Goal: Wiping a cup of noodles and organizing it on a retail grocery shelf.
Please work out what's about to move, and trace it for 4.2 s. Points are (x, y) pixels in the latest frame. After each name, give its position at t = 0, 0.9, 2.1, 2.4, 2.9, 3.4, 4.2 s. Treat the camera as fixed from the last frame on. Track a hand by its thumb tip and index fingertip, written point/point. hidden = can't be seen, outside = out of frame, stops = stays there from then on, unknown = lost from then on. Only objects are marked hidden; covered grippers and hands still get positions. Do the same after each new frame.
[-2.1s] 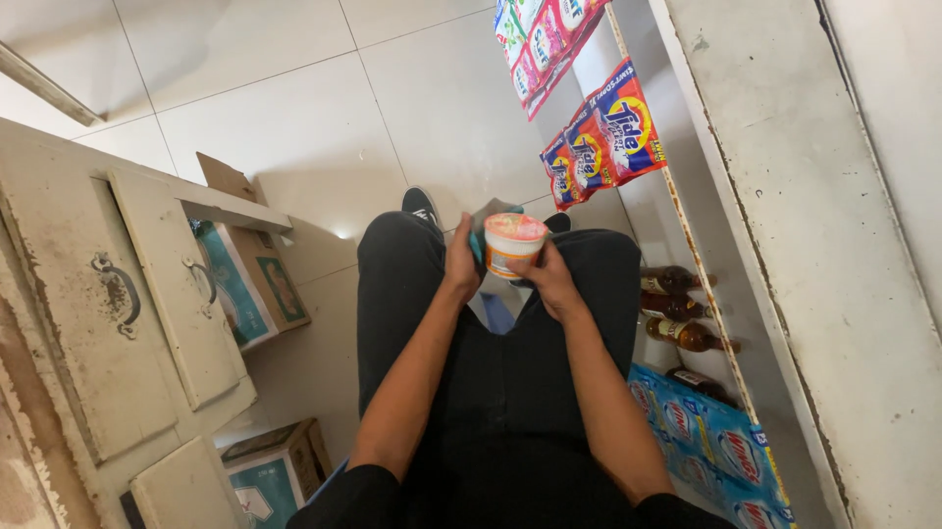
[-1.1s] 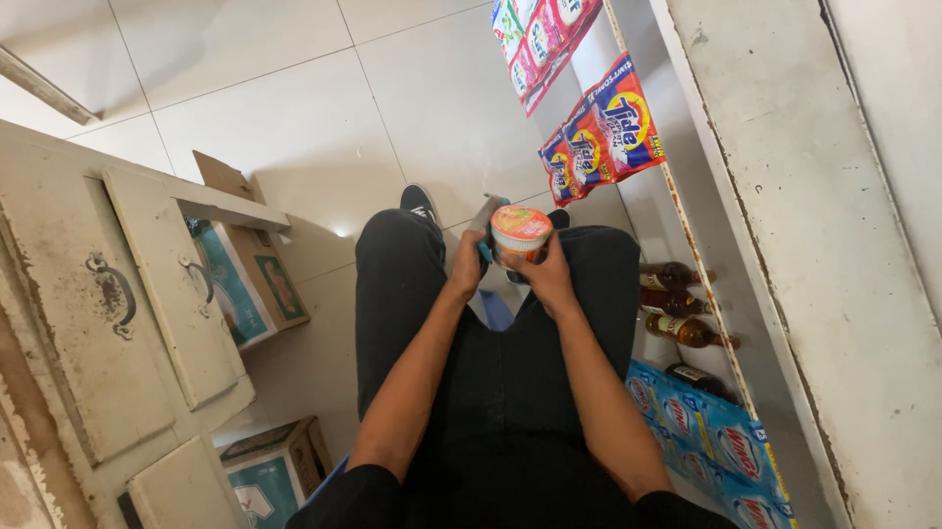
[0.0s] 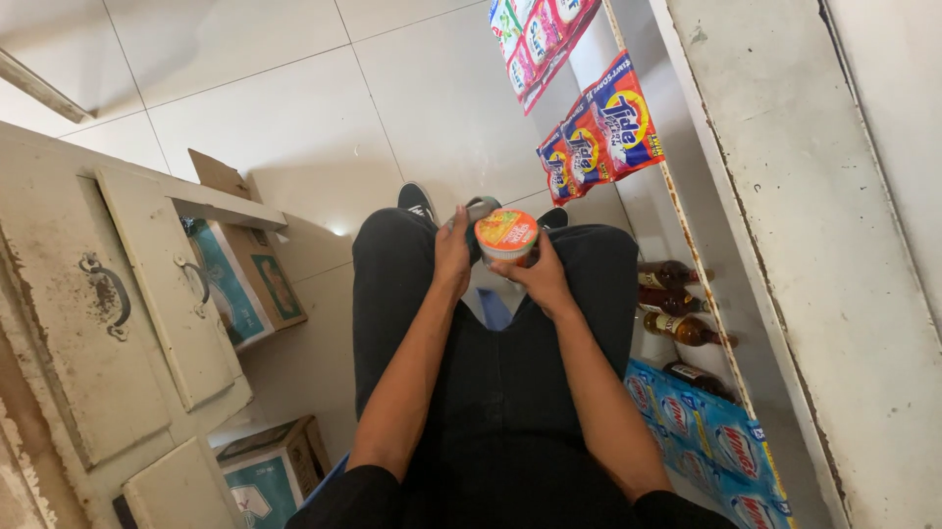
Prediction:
left hand: (461, 204)/(476, 216) (497, 225)/(477, 196) (483, 219)/(485, 247) (473, 213)/(480, 237) (473, 208)/(481, 231) (470, 208)/(484, 226) (480, 208)/(486, 230)
right hand: (486, 269)/(517, 226) (478, 273)/(511, 225) (492, 258)/(532, 221) (484, 263)/(521, 223) (481, 272)/(510, 226) (490, 268)/(515, 224) (505, 246)/(532, 217)

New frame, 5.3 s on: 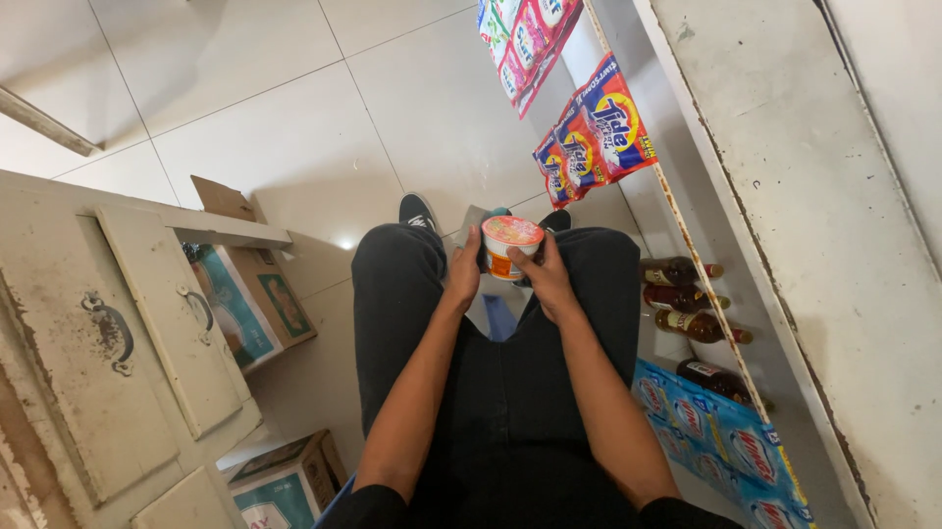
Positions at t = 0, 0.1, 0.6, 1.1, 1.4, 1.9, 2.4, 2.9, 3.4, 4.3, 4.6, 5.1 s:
right hand: (505, 250)/(525, 229) (505, 251)/(524, 230) (509, 248)/(531, 229) (511, 246)/(530, 229) (521, 238)/(540, 228) (496, 259)/(537, 231) stops

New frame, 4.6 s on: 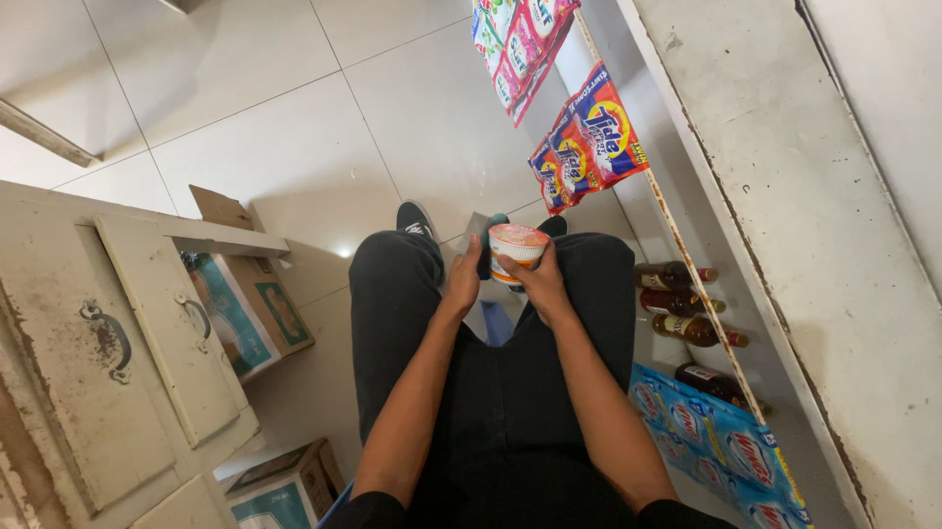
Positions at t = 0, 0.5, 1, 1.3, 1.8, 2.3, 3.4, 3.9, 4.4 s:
orange and white noodle cup: (517, 251) (517, 252) (517, 251) (514, 252) (507, 248) (501, 252) (501, 256) (499, 247) (498, 239)
teal and grey wiping cloth: (480, 235) (482, 235) (480, 235) (480, 230) (474, 225) (481, 221) (480, 222) (473, 217) (468, 220)
left hand: (487, 229)/(492, 256) (484, 234)/(492, 261) (485, 232)/(491, 259) (483, 230)/(491, 260) (480, 228)/(485, 255) (473, 223)/(483, 249) (471, 222)/(484, 246) (468, 215)/(483, 236) (463, 213)/(484, 231)
right hand: (492, 258)/(530, 234) (492, 258)/(530, 234) (493, 258)/(530, 233) (495, 267)/(525, 234) (490, 271)/(521, 230) (490, 279)/(514, 232) (487, 276)/(511, 236) (496, 267)/(513, 233) (504, 255)/(517, 230)

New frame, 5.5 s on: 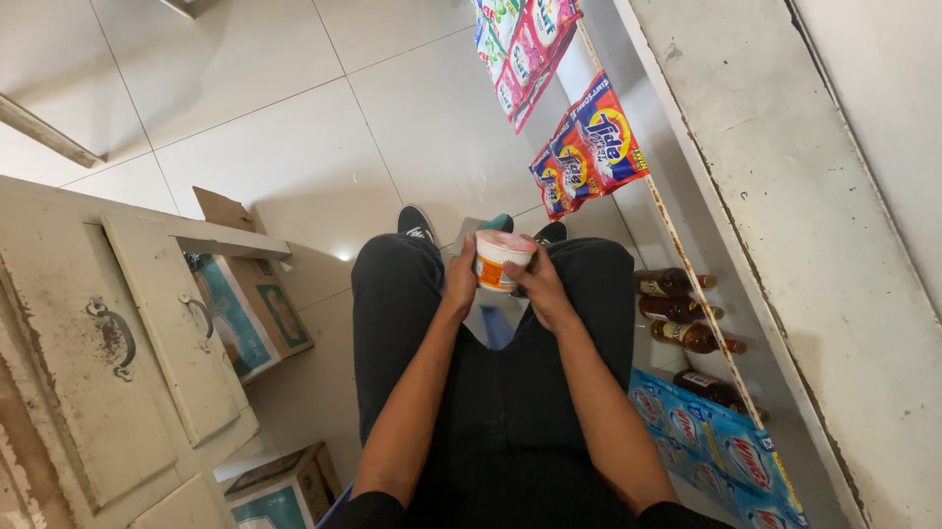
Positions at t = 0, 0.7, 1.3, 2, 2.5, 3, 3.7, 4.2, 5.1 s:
orange and white noodle cup: (503, 260) (506, 257) (512, 255) (517, 266) (519, 265) (523, 245) (514, 256) (507, 258) (512, 251)
teal and grey wiping cloth: (480, 228) (476, 230) (481, 234) (501, 250) (500, 246) (454, 228) (487, 237) (477, 236) (478, 243)
left hand: (479, 227)/(490, 256) (480, 228)/(491, 259) (475, 230)/(490, 254) (518, 255)/(512, 273) (509, 256)/(499, 255) (442, 218)/(463, 239) (493, 233)/(501, 243) (476, 227)/(491, 252) (475, 224)/(491, 248)
right hand: (501, 266)/(518, 239) (506, 262)/(520, 240) (500, 263)/(527, 238) (502, 294)/(520, 244) (499, 292)/(520, 242) (510, 263)/(534, 232) (495, 284)/(534, 233) (502, 286)/(526, 237) (500, 275)/(538, 232)

